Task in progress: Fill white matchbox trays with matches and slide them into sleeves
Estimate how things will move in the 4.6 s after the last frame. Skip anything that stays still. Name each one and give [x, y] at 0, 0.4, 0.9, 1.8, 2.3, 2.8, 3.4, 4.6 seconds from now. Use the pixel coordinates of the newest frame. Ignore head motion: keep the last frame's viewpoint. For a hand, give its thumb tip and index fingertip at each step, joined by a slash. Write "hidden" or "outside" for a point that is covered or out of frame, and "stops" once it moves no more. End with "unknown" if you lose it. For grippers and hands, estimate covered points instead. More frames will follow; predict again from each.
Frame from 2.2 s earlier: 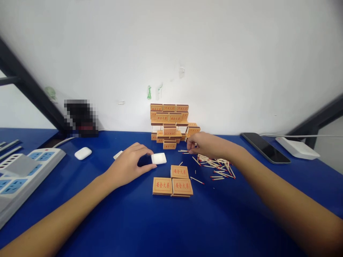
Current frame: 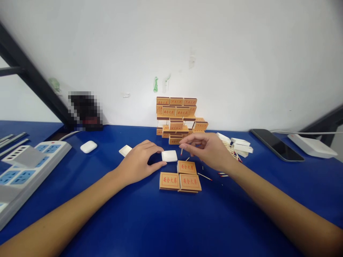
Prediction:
red-tipped wooden match: [182, 151] [173, 152] hidden hidden hidden hidden hidden hidden
red-tipped wooden match: hidden hidden hidden [191, 147] [188, 148] [173, 150] [171, 152] hidden
right hand: [181, 145]/[181, 146] [176, 148]/[177, 148] [178, 148]/[177, 149] [190, 145]/[191, 147] [186, 143]/[184, 146] [177, 147]/[175, 147] [178, 150]/[176, 151] [182, 151]/[183, 154]

